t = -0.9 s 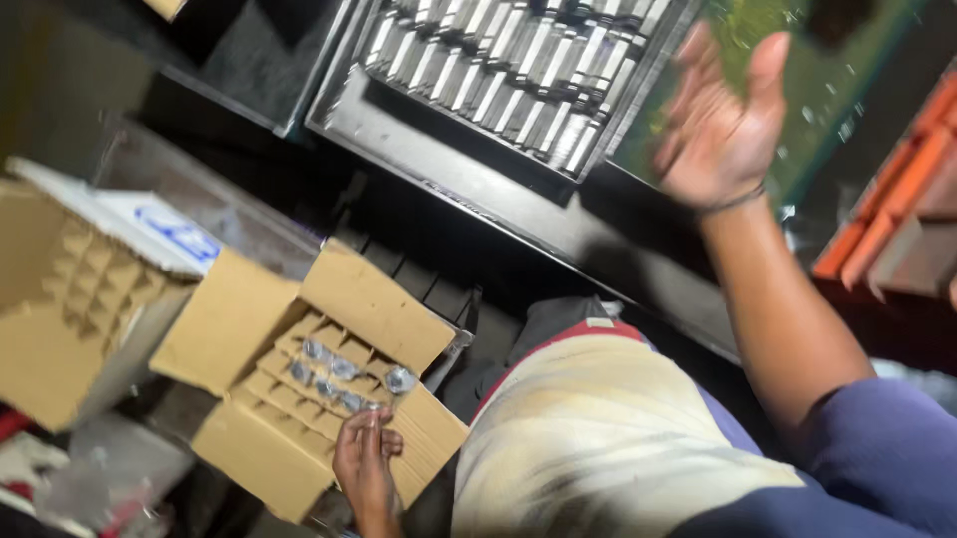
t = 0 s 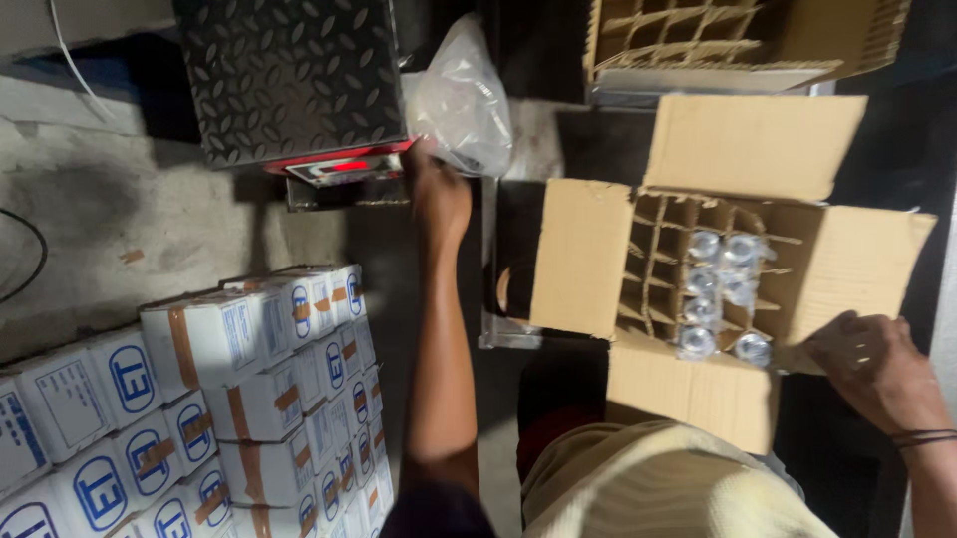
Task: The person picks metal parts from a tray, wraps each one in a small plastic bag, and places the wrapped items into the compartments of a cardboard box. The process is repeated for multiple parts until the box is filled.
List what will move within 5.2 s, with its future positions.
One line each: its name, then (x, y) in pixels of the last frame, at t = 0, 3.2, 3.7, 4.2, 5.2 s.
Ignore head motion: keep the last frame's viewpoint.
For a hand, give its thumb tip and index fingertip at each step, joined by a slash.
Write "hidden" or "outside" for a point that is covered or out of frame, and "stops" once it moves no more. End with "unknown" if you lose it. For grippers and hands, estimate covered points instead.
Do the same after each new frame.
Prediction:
right hand: (815, 351)/(858, 331) (658, 341)/(701, 292) (650, 348)/(700, 297) (658, 344)/(712, 293) (662, 337)/(712, 296)

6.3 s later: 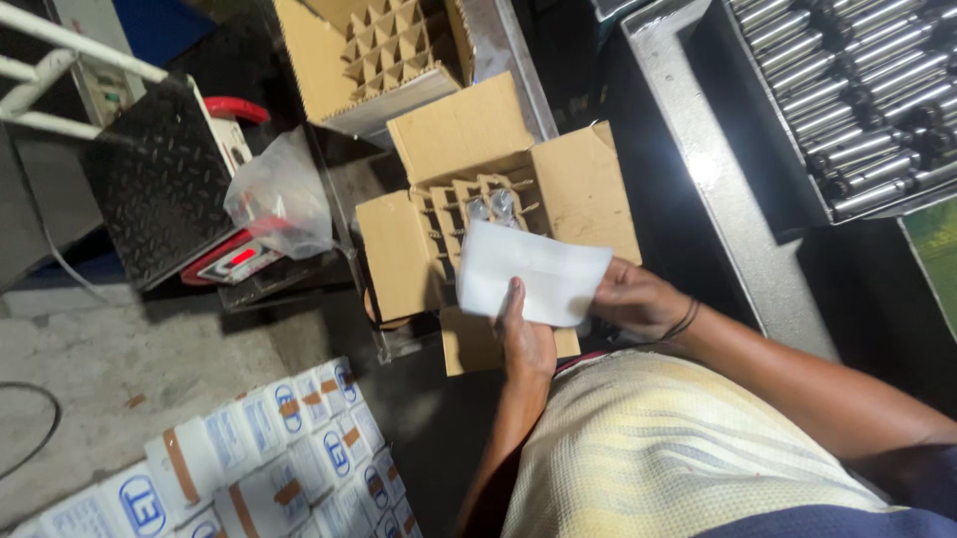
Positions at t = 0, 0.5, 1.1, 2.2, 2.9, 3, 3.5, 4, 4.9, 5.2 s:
stack of small plastic bags: (532, 276) (518, 339) (510, 368) (496, 284) (521, 288) (519, 280) (476, 272) (566, 249) (478, 254) (509, 250)
small clear plastic bag: hidden hidden hidden (589, 279) (587, 273) (587, 272) (614, 234) (543, 218) (514, 256) (539, 230)
cylindrical steel part: hidden hidden hidden hidden hidden hidden hidden hidden (829, 107) (788, 121)
left hand: (520, 287)/(510, 269) (461, 362)/(480, 306) (458, 356)/(475, 358) (504, 243)/(515, 248) (565, 273)/(554, 253) (547, 251)/(542, 253) (504, 243)/(503, 244) (605, 259)/(576, 237) (505, 242)/(494, 249) (528, 238)/(522, 236)
right hand: (591, 294)/(564, 267) (560, 352)/(530, 289) (543, 357)/(522, 340) (609, 242)/(602, 260) (618, 222)/(615, 222) (621, 220)/(617, 219) (661, 198)/(646, 198) (607, 199)/(586, 199) (807, 130)/(853, 105) (776, 119)/(810, 140)

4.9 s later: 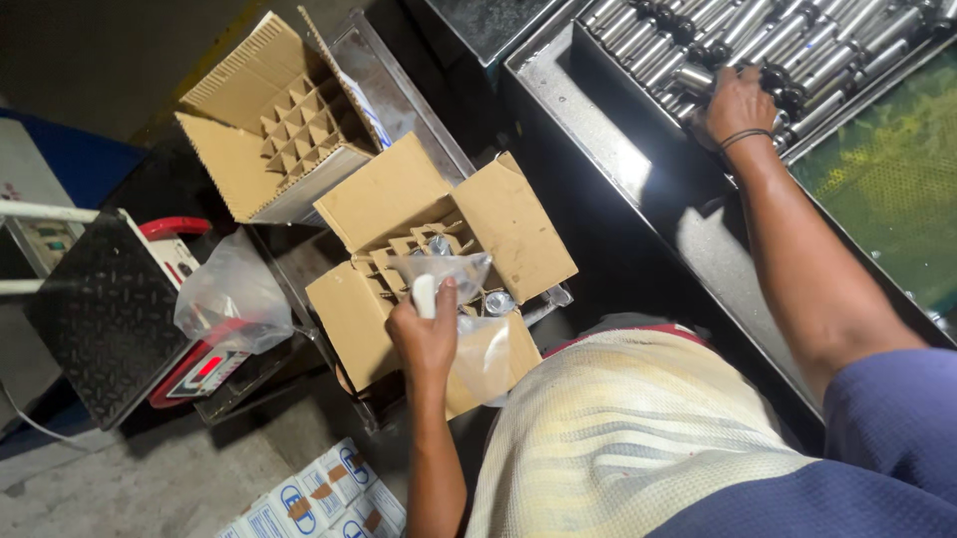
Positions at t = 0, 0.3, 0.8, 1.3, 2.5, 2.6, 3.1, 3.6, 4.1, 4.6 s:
stack of small plastic bags: (426, 299) (453, 287) (478, 300) (430, 375) (464, 335) (467, 336) (423, 314) (500, 287) (496, 298) (483, 292)
small clear plastic bag: (461, 291) (476, 261) (521, 310) (474, 291) hidden hidden hidden hidden hidden hidden
cylindrical steel part: (703, 85) (672, 106) (509, 274) (479, 288) hidden hidden hidden hidden hidden hidden
small clear plastic bag: hidden hidden hidden hidden (478, 292) (497, 295) (539, 322) (530, 317) (533, 318) (536, 327)
left hand: (447, 281)/(441, 291) (467, 271)/(463, 271) (492, 269)/(501, 264) (427, 330)/(433, 333) (445, 302)/(441, 296) (453, 303)/(452, 299) (450, 280)/(450, 274) (526, 276)/(524, 283) (527, 288)/(517, 304) (520, 274)/(526, 288)
right hand: (692, 109)/(722, 79) (661, 107)/(697, 117) (505, 267)/(497, 258) (499, 296)/(483, 278) (495, 278)/(488, 279) (494, 270)/(496, 270) (514, 298)/(502, 267) (520, 329)/(493, 273) (524, 330)/(493, 265) (523, 314)/(493, 264)

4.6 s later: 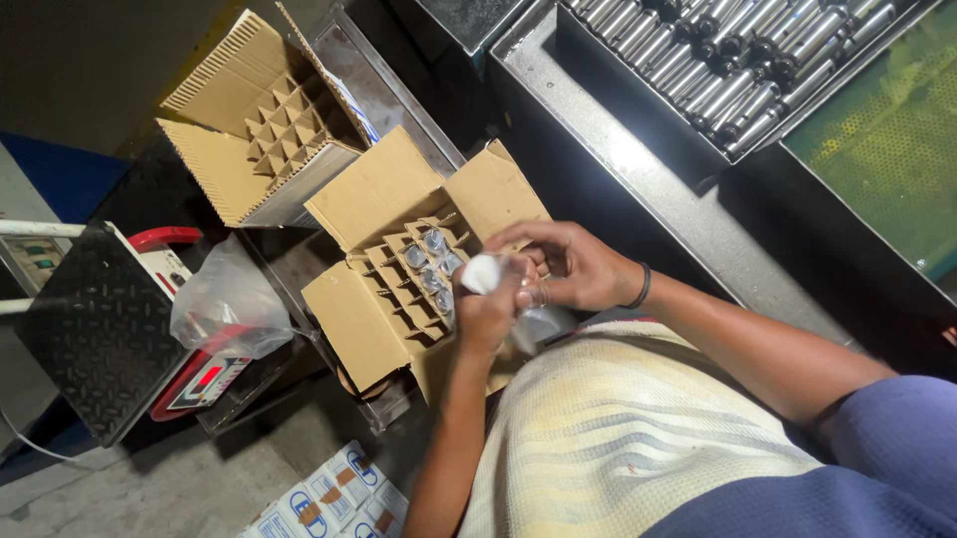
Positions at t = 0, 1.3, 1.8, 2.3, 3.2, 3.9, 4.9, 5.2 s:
stack of small plastic bags: (483, 278) (464, 299) (463, 300) (470, 285) (437, 364) (457, 367) (467, 303) (464, 296)
small clear plastic bag: (538, 309) (487, 272) (486, 267) (492, 255) (486, 241) (493, 280) hidden hidden
cylindrical steel part: hidden hidden (748, 71) (599, 205) (497, 250) (496, 285) hidden hidden
left hand: (519, 258)/(526, 271) (483, 281)/(470, 281) (477, 280)/(472, 290) (481, 270)/(475, 275) (428, 313)/(437, 316) (462, 326)/(453, 319) (492, 295)/(445, 288) (492, 300)/(450, 287)
right hand: (525, 297)/(492, 248) (737, 121)/(731, 82) (719, 123)/(737, 79) (628, 179)/(621, 199) (507, 278)/(498, 263) (500, 297)/(506, 269) (526, 286)/(518, 270) (457, 257)/(434, 212)

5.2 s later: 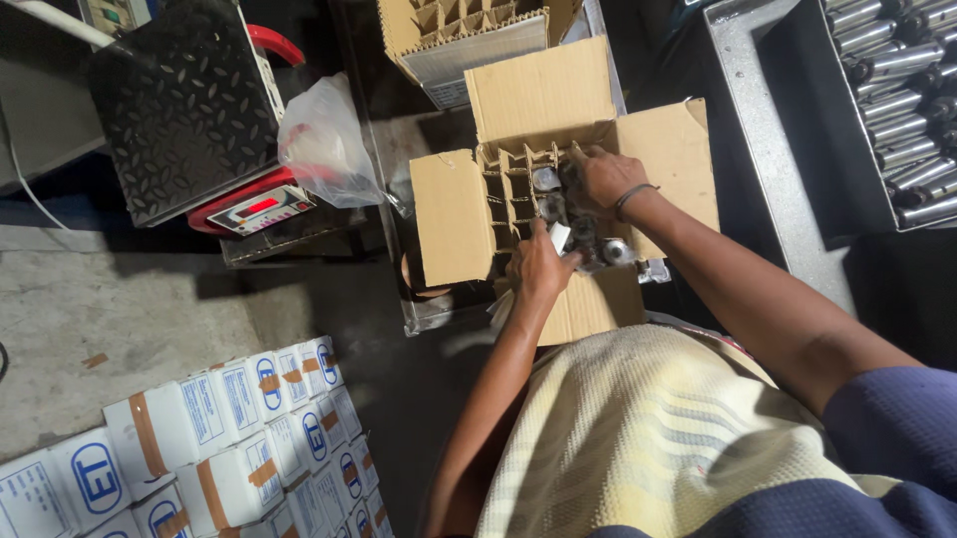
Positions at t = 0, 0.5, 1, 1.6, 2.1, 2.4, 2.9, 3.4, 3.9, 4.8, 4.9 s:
stack of small plastic bags: (555, 244) (527, 269) (552, 247) (566, 261) (582, 228) (588, 238) (630, 202) (636, 218) (636, 218) (528, 298) (530, 301)
small clear plastic bag: hidden hidden hidden hidden (607, 260) (715, 235) (655, 209) (667, 219) (678, 216) (590, 236) (591, 229)
cylindrical steel part: hidden hidden hidden hidden hidden hidden hidden (889, 177) (851, 182) (591, 239) (590, 234)
left hand: (581, 259)/(543, 229) (533, 228)/(526, 217) (505, 197)/(487, 173) (573, 238)/(570, 234) (576, 210)/(579, 189) (603, 191)/(618, 209) (658, 202)/(644, 201) (664, 210)/(654, 213) (667, 210)/(658, 213) (527, 249)/(525, 256) (535, 255)/(532, 259)
right hand: (571, 202)/(570, 149) (583, 215)/(573, 207) (598, 247)/(582, 232) (553, 286)/(547, 288) (619, 237)/(617, 214) (733, 194)/(725, 210) (778, 209)/(822, 177) (900, 186)/(904, 191) (901, 186)/(901, 188) (613, 254)/(598, 225) (606, 234)/(589, 214)

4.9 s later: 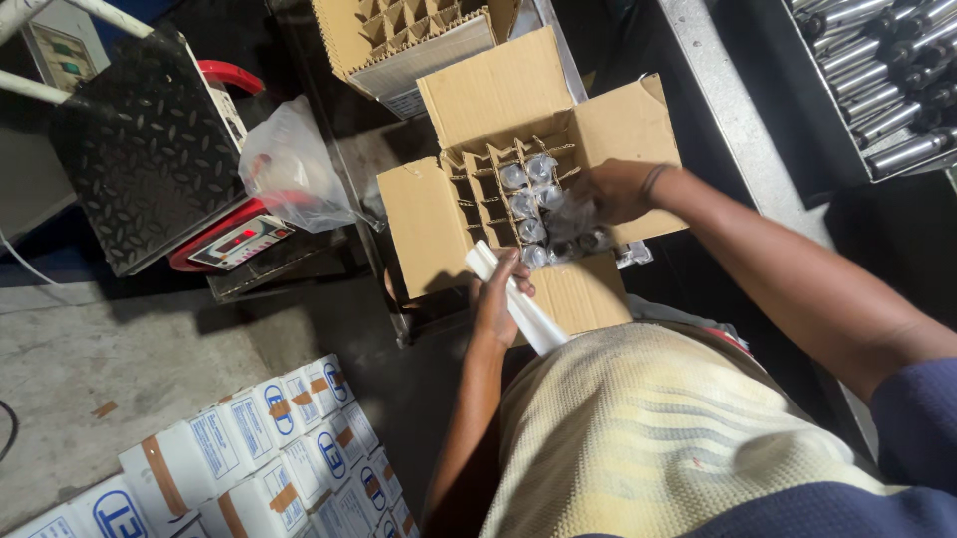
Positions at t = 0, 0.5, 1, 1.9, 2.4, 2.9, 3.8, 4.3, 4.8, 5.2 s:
stack of small plastic bags: (516, 299) (527, 286) (549, 247) (606, 231) (600, 242) (619, 208) (591, 220) (642, 222) (517, 290) (523, 290)
small clear plastic bag: hidden hidden (629, 230) (605, 202) (592, 187) (677, 221) (636, 200) (609, 194) (575, 199) (561, 175)
cylindrical steel part: hidden hidden hidden hidden hidden hidden (899, 62) (633, 196) (578, 198) (563, 176)
left hand: (515, 253)/(513, 257) (523, 269)/(536, 257) (564, 205)/(564, 207) (633, 228)/(610, 239) (580, 209)/(591, 194) (654, 214)/(628, 207) (618, 205)/(610, 213) (653, 219)/(652, 212) (512, 242)/(515, 253) (523, 260)/(526, 250)
right hand: (585, 221)/(566, 203) (595, 197)/(585, 188) (626, 193)/(630, 207) (684, 158)/(694, 127) (619, 209)/(620, 201) (701, 203)/(689, 155) (888, 62)/(923, 53) (679, 218)/(679, 193) (583, 196)/(572, 167) (561, 201)/(557, 175)

